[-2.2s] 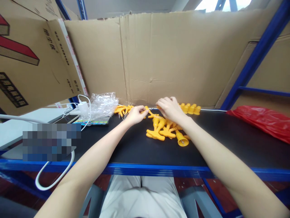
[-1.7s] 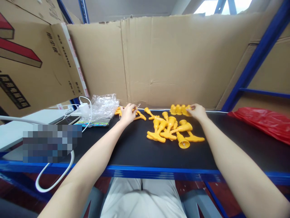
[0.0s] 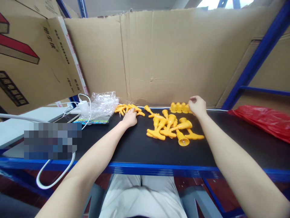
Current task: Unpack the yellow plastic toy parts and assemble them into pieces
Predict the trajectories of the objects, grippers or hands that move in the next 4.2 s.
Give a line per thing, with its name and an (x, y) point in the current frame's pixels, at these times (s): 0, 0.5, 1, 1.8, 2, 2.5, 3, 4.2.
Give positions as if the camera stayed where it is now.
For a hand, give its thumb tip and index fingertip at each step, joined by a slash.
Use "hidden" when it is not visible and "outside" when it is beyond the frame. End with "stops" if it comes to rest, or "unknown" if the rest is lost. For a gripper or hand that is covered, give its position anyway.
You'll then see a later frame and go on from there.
yellow T-handle with metal screw: (154, 115) (154, 115) (153, 114) (152, 107) (151, 110) (146, 110) stops
yellow corkscrew sleeve: (148, 109) (148, 109) (145, 110) (155, 110) (155, 110) (155, 108) (155, 107) (154, 109)
left hand: (135, 118)/(138, 113) (151, 122)/(153, 119) (152, 122)/(154, 117) (152, 115)/(156, 111) (150, 113)/(148, 107) (145, 108)/(146, 104) (147, 107)/(150, 105) (148, 112)/(149, 112)
right hand: (190, 102)/(189, 99) (162, 115)/(160, 113) (159, 116)/(157, 116) (155, 112)/(152, 106) (157, 114)/(150, 107) (158, 109)/(153, 103) (153, 110)/(152, 107) (155, 109)/(153, 109)

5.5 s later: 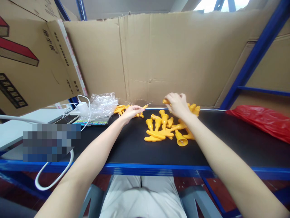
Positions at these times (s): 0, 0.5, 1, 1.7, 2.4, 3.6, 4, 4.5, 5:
yellow corkscrew sleeve: (167, 101) (186, 108) (186, 109) (183, 110) hidden hidden hidden hidden hidden
yellow T-handle with metal screw: (165, 133) (165, 133) (165, 133) (165, 133) (165, 133) (145, 110) (146, 111) (145, 111) (144, 113)
yellow corkscrew sleeve: (164, 120) (164, 120) (164, 120) (164, 120) (164, 119) (156, 111) (154, 111) (153, 110) (158, 105)
left hand: (145, 110)/(145, 111) (137, 109)/(139, 108) (140, 119)/(142, 114) (140, 118)/(142, 114) (138, 116)/(139, 113) (148, 112)/(150, 111) (150, 112)/(149, 114) (149, 111)/(148, 113) (151, 108)/(150, 114)
right hand: (167, 102)/(165, 101) (181, 110)/(183, 110) (182, 111)/(184, 111) (180, 109)/(183, 109) (161, 114)/(167, 115) (154, 112)/(153, 110) (155, 111)/(153, 111) (154, 112)/(151, 109) (161, 104)/(158, 105)

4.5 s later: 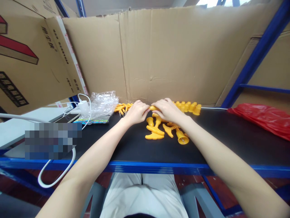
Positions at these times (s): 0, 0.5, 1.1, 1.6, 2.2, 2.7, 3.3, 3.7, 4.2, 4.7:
yellow T-handle with metal screw: (146, 109) (145, 112) (135, 106) (135, 109) (136, 107) hidden hidden hidden hidden hidden
yellow corkscrew sleeve: (155, 108) (159, 103) (191, 109) hidden hidden hidden hidden hidden hidden hidden
yellow T-handle with metal screw: (171, 121) (171, 121) (171, 121) (171, 121) (171, 121) (169, 118) (167, 114) (158, 113) (144, 104) (146, 109)
yellow corkscrew sleeve: (155, 115) (155, 115) (155, 115) (155, 115) (155, 115) (158, 112) (157, 104) (160, 98) (155, 98) (155, 109)
left hand: (150, 109)/(149, 111) (152, 107)/(151, 112) (138, 106)/(139, 105) (142, 114)/(144, 110) (143, 115)/(139, 108) (143, 116)/(145, 113) (145, 117)/(146, 114) (151, 110)/(151, 104) (148, 107)/(150, 106) (149, 111)/(148, 113)
right hand: (154, 110)/(152, 107) (162, 102)/(159, 103) (186, 110)/(191, 110) unknown

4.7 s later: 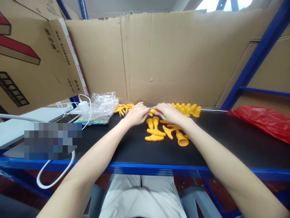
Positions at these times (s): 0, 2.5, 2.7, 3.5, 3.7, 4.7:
yellow T-handle with metal screw: (146, 110) (138, 108) (137, 109) (137, 108) (137, 108) hidden
yellow corkscrew sleeve: (155, 111) hidden (199, 110) stops
yellow T-handle with metal screw: (166, 122) (166, 122) (166, 122) (166, 122) (163, 119) (155, 109)
left hand: (149, 113)/(148, 114) (140, 113)/(142, 109) (140, 116)/(142, 111) (142, 118)/(144, 116) (141, 119)/(144, 116) (149, 112)/(151, 105)

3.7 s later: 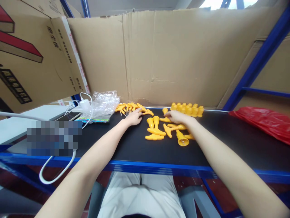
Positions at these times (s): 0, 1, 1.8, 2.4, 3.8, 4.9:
yellow T-handle with metal screw: (165, 118) (156, 109) (148, 108) (145, 103) (137, 105) (131, 109)
yellow corkscrew sleeve: (165, 112) (163, 110) (157, 109) (156, 105) (184, 107) (182, 109)
left hand: (142, 118)/(144, 115) (150, 111)/(152, 105) (147, 109)/(150, 108) (145, 107)/(151, 104) (136, 108)/(139, 105) (136, 112)/(138, 109)

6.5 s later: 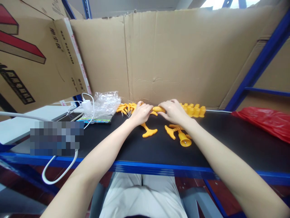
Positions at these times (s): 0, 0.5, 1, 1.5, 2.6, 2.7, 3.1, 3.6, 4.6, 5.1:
yellow T-handle with metal screw: (147, 110) (148, 112) (148, 112) (148, 112) (147, 111) (146, 112) (145, 111) (138, 107) (133, 108) (132, 108)
yellow corkscrew sleeve: (159, 109) (159, 110) (159, 111) (160, 111) (159, 111) (159, 111) (166, 109) (182, 109) (184, 112) (184, 113)
left hand: (152, 111)/(153, 109) (154, 113)/(154, 114) (154, 113)/(153, 116) (155, 114)/(153, 117) (153, 114)/(151, 116) (153, 114)/(150, 116) (150, 112)/(148, 114) (140, 108)/(141, 108) (134, 109)/(137, 109) (137, 115)/(137, 113)
right hand: (159, 111)/(159, 110) (157, 113)/(156, 110) (157, 113)/(156, 112) (158, 114)/(158, 112) (157, 113)/(156, 112) (158, 113)/(158, 112) (165, 110)/(164, 107) (180, 110)/(181, 108) (181, 112)/(185, 111) (182, 112)/(185, 111)

